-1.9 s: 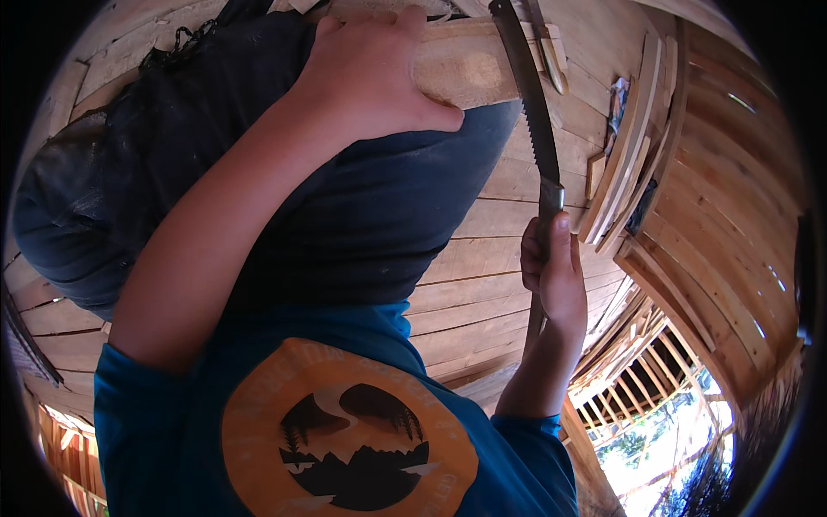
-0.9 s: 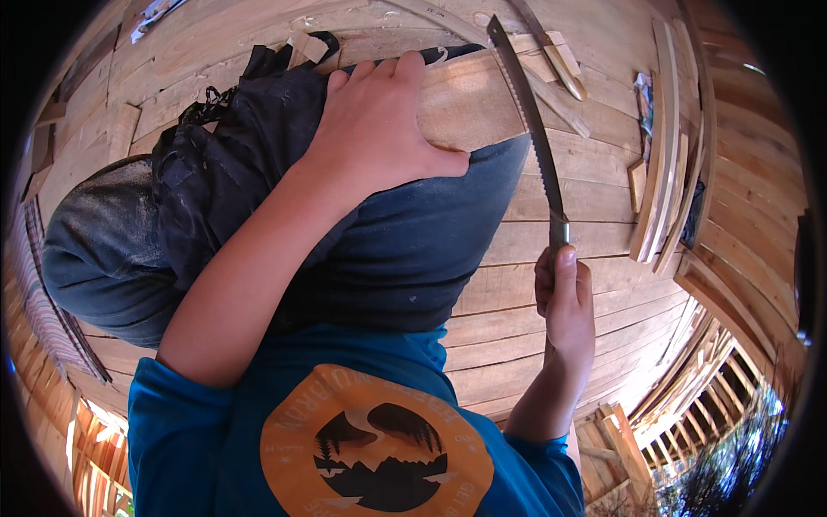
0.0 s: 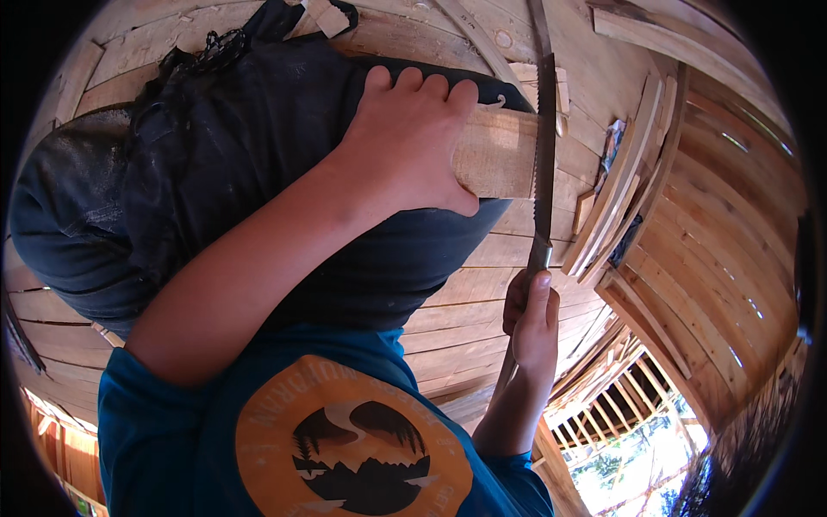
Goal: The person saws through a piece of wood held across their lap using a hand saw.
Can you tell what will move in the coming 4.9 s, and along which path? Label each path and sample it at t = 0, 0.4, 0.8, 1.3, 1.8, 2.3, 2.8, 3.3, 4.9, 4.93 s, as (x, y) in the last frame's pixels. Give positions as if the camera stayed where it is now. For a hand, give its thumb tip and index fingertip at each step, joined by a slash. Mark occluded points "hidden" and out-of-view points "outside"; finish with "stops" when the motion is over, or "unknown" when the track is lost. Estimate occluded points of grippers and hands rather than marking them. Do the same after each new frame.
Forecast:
small flat wooden board: (481, 153) (477, 130) (469, 118) (468, 118) (467, 116) (467, 111) (468, 110) (469, 120) (415, 46) (414, 35)
wooden-handled hand saw: (541, 251) (538, 219) (536, 207) (538, 199) (537, 197) (537, 197) (550, 230) (538, 193) (506, 191) (506, 184)
left hand: (448, 186)/(452, 101) (448, 167)/(443, 84) (445, 163)/(440, 82) (452, 162)/(443, 76) (449, 156)/(436, 77) (459, 154)/(434, 70) (458, 151)/(426, 73) (457, 160)/(429, 76) (387, 97)/(376, 11) (381, 87)/(375, 0)
right hand: (546, 263)/(513, 302) (542, 235)/(511, 279) (539, 227)/(510, 272) (547, 218)/(513, 261) (540, 214)/(511, 261) (540, 214)/(512, 261) (556, 240)/(525, 281) (548, 204)/(515, 249) (490, 203)/(464, 218) (490, 196)/(467, 211)

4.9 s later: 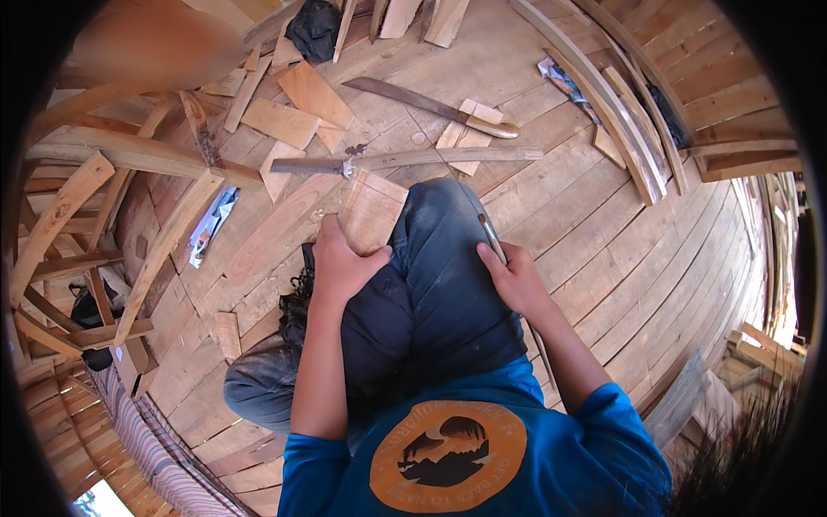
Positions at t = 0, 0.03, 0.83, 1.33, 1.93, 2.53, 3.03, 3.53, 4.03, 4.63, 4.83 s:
small flat wooden board: (370, 215) (362, 212) (284, 233) (270, 263) (292, 269) (282, 199) (273, 201) (287, 204) (433, 241) (428, 226) (428, 227)
wooden-handled hand saw: (487, 226) (484, 222) (513, 193) (457, 193) (237, 218) (473, 163) (520, 159) (548, 208) (536, 199) (525, 247) (520, 249)
left hand: (384, 248)/(339, 218) (375, 248)/(332, 216) (260, 287)/(298, 225) (279, 315)/(319, 248) (317, 342)/(358, 253) (309, 255)/(244, 202) (299, 253)/(243, 210) (311, 245)/(248, 204) (439, 284)/(400, 236) (441, 266)/(398, 228) (440, 266)/(397, 226)
right hand: (479, 245)/(488, 263) (478, 240)/(488, 256) (518, 223)/(530, 214) (212, 232)/(271, 225) (212, 201)/(272, 217) (484, 162)/(498, 149) (535, 287)/(549, 275) (553, 265)/(556, 270) (532, 265)/(541, 260) (560, 295)/(563, 277) (558, 295)/(561, 279)

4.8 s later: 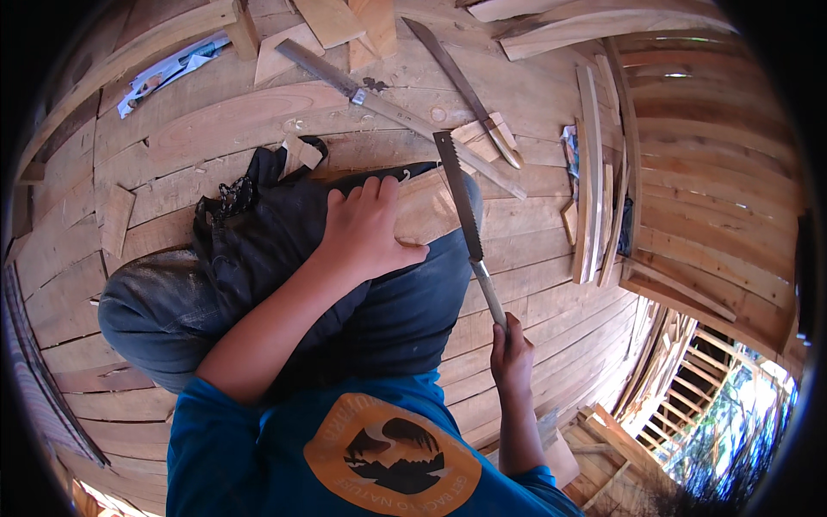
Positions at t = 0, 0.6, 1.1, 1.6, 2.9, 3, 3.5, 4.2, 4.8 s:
wooden-handled hand saw: (479, 270) (487, 261) (488, 251) (496, 259) (500, 248) (506, 265) (509, 278) (496, 253) (502, 283)
left hand: (412, 252)/(389, 189) (415, 249)/(395, 191) (413, 241)/(395, 181) (413, 238)/(398, 177) (417, 230)/(392, 180) (420, 231)/(393, 182) (417, 226)/(384, 177) (428, 248)/(384, 188) (403, 238)/(378, 187)
right hand: (496, 326)/(504, 314) (503, 327)/(510, 330) (512, 326)/(521, 333) (520, 333)/(531, 339) (516, 323)/(525, 329) (520, 331)/(529, 337) (522, 338)/(530, 342) (516, 323)/(527, 325) (514, 343)/(525, 345)

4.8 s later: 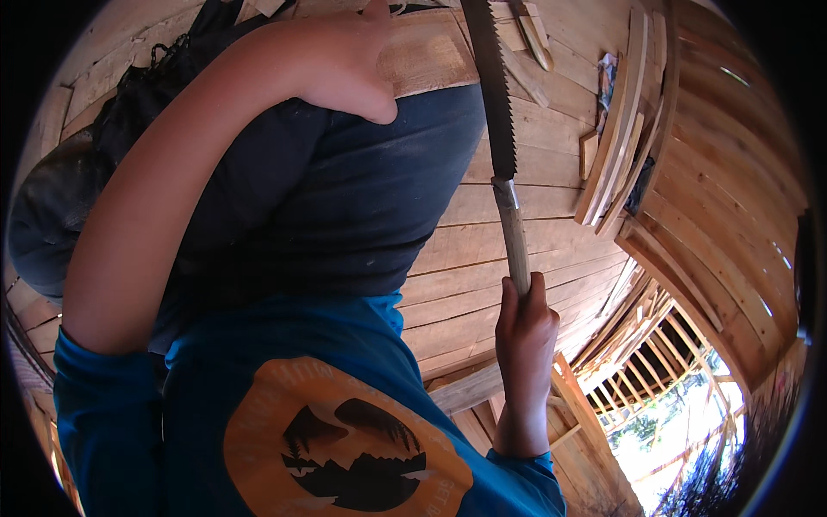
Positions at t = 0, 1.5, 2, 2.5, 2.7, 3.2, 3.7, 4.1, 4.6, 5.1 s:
small flat wooden board: (416, 54) (418, 17) (421, 28) (420, 23) (426, 8) (420, 11) (421, 19) (415, 48) (407, 47) (421, 56)
wooden-handled hand saw: (505, 194) (519, 122) (518, 118) (522, 144) (521, 118) (524, 108) (542, 112) (525, 142) (519, 167) (533, 175)
left hand: (373, 95)/(352, 30) (392, 80)/(343, 74) (392, 82)/(341, 43) (380, 74)/(331, 72) (394, 69)/(337, 72) (392, 58)/(341, 65) (362, 80)/(328, 77) (369, 94)/(360, 15) (392, 90)/(360, 11) (420, 103)/(388, 21)
right hand: (505, 278)/(518, 283) (515, 224)/(528, 226) (518, 209)/(534, 205) (523, 232)/(537, 231) (517, 216)/(532, 216) (521, 201)/(522, 210) (530, 209)/(527, 226) (529, 228)/(529, 244) (539, 256)/(549, 273) (551, 266)/(566, 284)

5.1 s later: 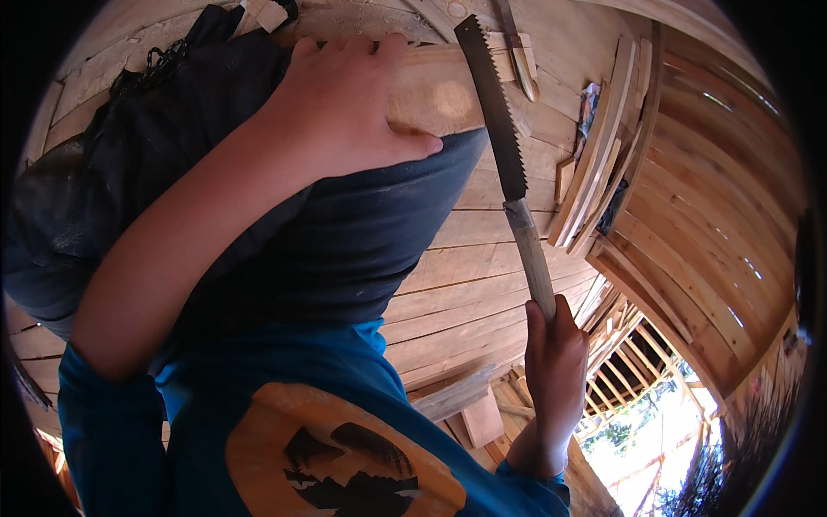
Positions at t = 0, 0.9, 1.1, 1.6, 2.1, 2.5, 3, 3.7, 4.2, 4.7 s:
small flat wooden board: (424, 93) (433, 90) (439, 97) (439, 105) (447, 101) (442, 98) (446, 107) (439, 92) (432, 95) (428, 86)
wooden-handled hand saw: (518, 213) (516, 180) (520, 226) (517, 227) (526, 209) (531, 220) (517, 157) (590, 176) (521, 196) (520, 185)
left hand: (419, 140)/(395, 52) (427, 136)/(402, 50) (430, 137)/(408, 49) (429, 145)/(407, 58) (431, 144)/(410, 58) (429, 139)/(410, 50) (427, 158)/(400, 71) (419, 143)/(389, 56) (412, 142)/(386, 53) (405, 135)/(388, 56)
right hand: (531, 299)/(543, 314) (523, 281)/(534, 296) (521, 305)/(532, 319) (520, 303)/(528, 318) (533, 291)/(542, 301) (536, 296)/(546, 309) (526, 274)/(544, 287) (545, 257)/(525, 255) (506, 272)/(506, 271) (507, 271)/(511, 274)

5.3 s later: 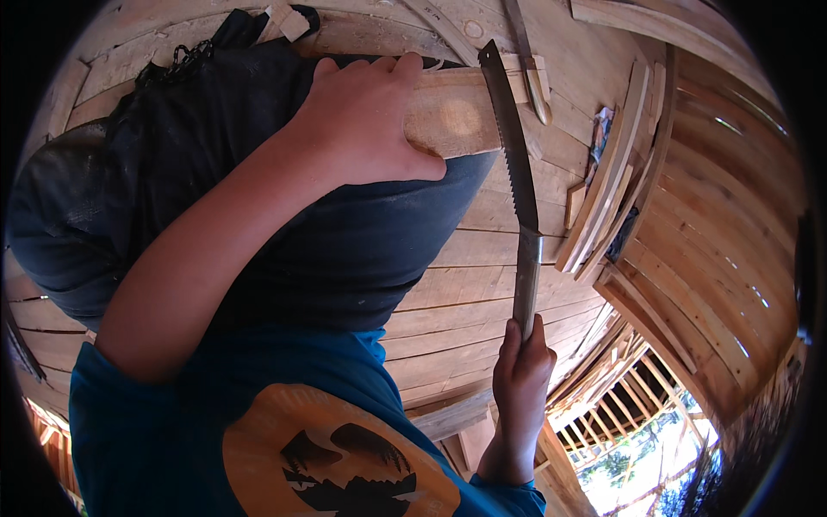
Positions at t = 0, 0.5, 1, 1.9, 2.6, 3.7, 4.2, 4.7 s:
small flat wooden board: (442, 114) (436, 108) (431, 113) (433, 106) (438, 101) (437, 101) (427, 90) (441, 106)
wooden-handled hand saw: (530, 246) (517, 178) (513, 198) (512, 176) (518, 190) (513, 183) (509, 164) (521, 237)
left hand: (412, 148)/(399, 73) (407, 147)/(398, 75) (407, 151)/(391, 79) (408, 148)/(396, 67) (411, 147)/(394, 70) (412, 140)/(393, 68) (405, 136)/(384, 61) (416, 142)/(401, 66)
right hand: (509, 311)/(513, 315) (506, 275)/(509, 279) (499, 282)/(504, 291) (494, 269)/(499, 277) (498, 273)/(500, 282) (494, 268)/(497, 278) (493, 266)/(498, 278) (503, 301)/(500, 309)

